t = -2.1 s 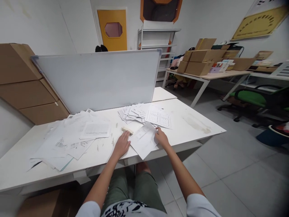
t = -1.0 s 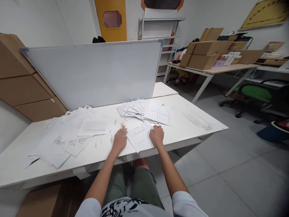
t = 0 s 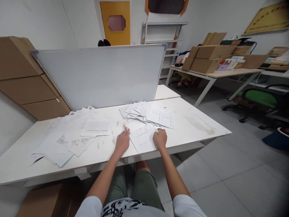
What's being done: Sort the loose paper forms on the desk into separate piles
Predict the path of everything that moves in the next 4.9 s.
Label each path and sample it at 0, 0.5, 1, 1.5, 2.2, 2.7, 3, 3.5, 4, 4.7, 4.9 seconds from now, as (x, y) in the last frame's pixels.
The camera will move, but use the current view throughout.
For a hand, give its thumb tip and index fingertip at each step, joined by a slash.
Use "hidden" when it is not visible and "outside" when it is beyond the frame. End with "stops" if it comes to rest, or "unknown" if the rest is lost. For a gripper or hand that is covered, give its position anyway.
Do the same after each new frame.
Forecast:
white paper form with faint print: (144, 139) (144, 139) (145, 139) (143, 117) (92, 129) (80, 129) stops
white paper forms with sparse writing: hidden hidden hidden hidden hidden hidden hidden hidden hidden (151, 137) (144, 144)
paper forms with bold printed grids: (161, 116) (161, 116) (161, 116) (161, 116) (161, 116) (161, 116) (166, 117) (172, 118) (168, 118) (174, 150) (165, 154)
left hand: (128, 137)/(130, 129) (130, 138)/(130, 130) (130, 139)/(130, 131) (129, 139)/(130, 133) (130, 142)/(130, 132) (128, 137)/(130, 128) (127, 137)/(129, 128) (127, 137)/(129, 128) (125, 137)/(128, 128) (128, 139)/(131, 131) (136, 155)/(142, 146)
right hand: (158, 133)/(158, 129) (158, 133)/(157, 129) (158, 133)/(157, 130) (154, 124)/(156, 122) (99, 134)/(100, 130) (147, 117)/(150, 113) (155, 121)/(158, 118) (164, 120)/(165, 115) (163, 126)/(161, 122) (173, 161)/(163, 149) (172, 168)/(161, 154)

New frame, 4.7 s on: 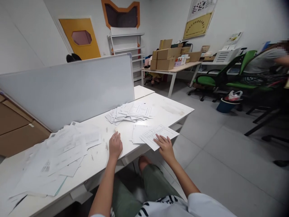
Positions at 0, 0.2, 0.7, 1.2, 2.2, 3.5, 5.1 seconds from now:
white paper forms with sparse writing: (140, 134) (136, 142) (141, 144) (141, 144) (138, 140) (142, 154) (138, 160)
paper forms with bold printed grids: (159, 136) (154, 142) (156, 125) (158, 122) (160, 118) stops
left hand: (121, 142)/(122, 134) (132, 154)/(135, 144) (131, 159)/(135, 149) (129, 161)/(134, 149) (128, 157)/(131, 146) (130, 162)/(129, 160) (121, 165)/(126, 162)
right hand: (163, 147)/(153, 140) (163, 153)/(152, 146) (162, 124)/(157, 114) (146, 129)/(144, 124) (168, 126)/(177, 125) (155, 141)/(152, 145) (150, 145)/(148, 147)

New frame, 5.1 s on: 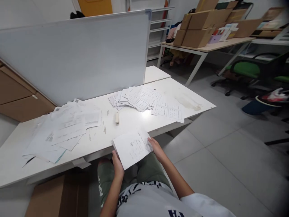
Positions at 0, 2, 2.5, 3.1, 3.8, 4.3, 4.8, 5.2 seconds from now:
white paper forms with sparse writing: (133, 148) (133, 135) (132, 136) (132, 136) (132, 136) (132, 136) (131, 143) (125, 142)
left hand: (114, 150)/(121, 148) (116, 191)/(111, 173) (105, 153)/(107, 140) (105, 154)/(105, 143) (100, 170)/(99, 169) (108, 176)/(111, 180) (117, 121)/(117, 116) (114, 119)/(117, 117)
right hand: (147, 138)/(145, 138) (145, 140)/(142, 139) (153, 137)/(151, 127) (152, 144)/(152, 132) unknown

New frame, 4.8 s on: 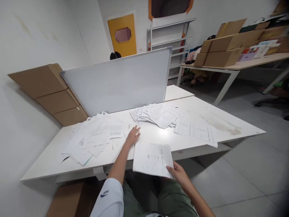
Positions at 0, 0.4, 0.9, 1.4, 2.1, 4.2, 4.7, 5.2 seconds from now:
small cream stapler: (137, 129) (135, 131) (135, 133) (135, 134) (135, 133) hidden (136, 132) (134, 134)
white paper forms with sparse writing: (153, 159) (147, 157) (151, 153) (151, 153) (150, 149) (103, 132) (99, 129) (99, 129)
paper forms with bold printed grids: (195, 130) (195, 130) (195, 130) (195, 130) (195, 130) (195, 130) (195, 130) (198, 137)
right hand: (165, 166)/(163, 162) (160, 160)/(158, 155) (166, 157)/(162, 153) (164, 153)/(162, 153) (161, 148)/(161, 149) (114, 129)/(116, 127) (159, 119)/(158, 117) (177, 136)/(185, 131)

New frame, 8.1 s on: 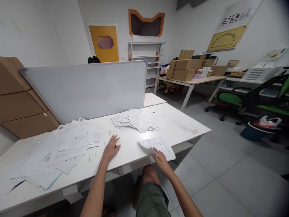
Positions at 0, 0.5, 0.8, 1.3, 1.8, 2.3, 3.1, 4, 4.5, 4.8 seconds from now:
paper forms with bold printed grids: (157, 148) (151, 152) (137, 159) (131, 163) (130, 163) (129, 160) (134, 155) (134, 154) (135, 154) (139, 129)
left hand: (119, 145)/(120, 139) (120, 145)/(119, 137) (122, 157)/(118, 150) (118, 164)/(118, 161) (117, 164)/(119, 163) (114, 161)/(113, 158) (119, 149)/(120, 140) (116, 150)/(119, 141) (115, 157)/(120, 145) (117, 157)/(116, 143)
right hand: (152, 154)/(148, 149) (149, 160)/(142, 153) (139, 171)/(128, 162) (137, 170)/(135, 167) (146, 161)/(148, 166) (144, 155)/(149, 162) (147, 149)/(153, 155) (148, 149)/(153, 157) (147, 150)/(153, 159) (128, 137)/(132, 143)

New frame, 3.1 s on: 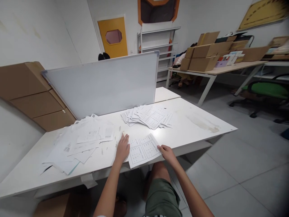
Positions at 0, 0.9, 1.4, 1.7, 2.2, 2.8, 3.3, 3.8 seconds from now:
paper forms with bold printed grids: (144, 150) (144, 149) (145, 150) (149, 125) (76, 135) (87, 147) stops
left hand: (129, 144)/(130, 136) (125, 145)/(128, 136) (125, 151)/(129, 140) (126, 151)/(125, 138) (128, 151)/(124, 139) (125, 144)/(124, 137) (125, 144)/(123, 137) (126, 145)/(127, 135)
right hand: (157, 145)/(163, 152) (158, 146)/(164, 153) (158, 147)/(164, 155) (137, 134)/(142, 140) (88, 132)/(88, 139) (122, 128)/(123, 121) (151, 126)/(153, 122) (157, 122)/(155, 125)

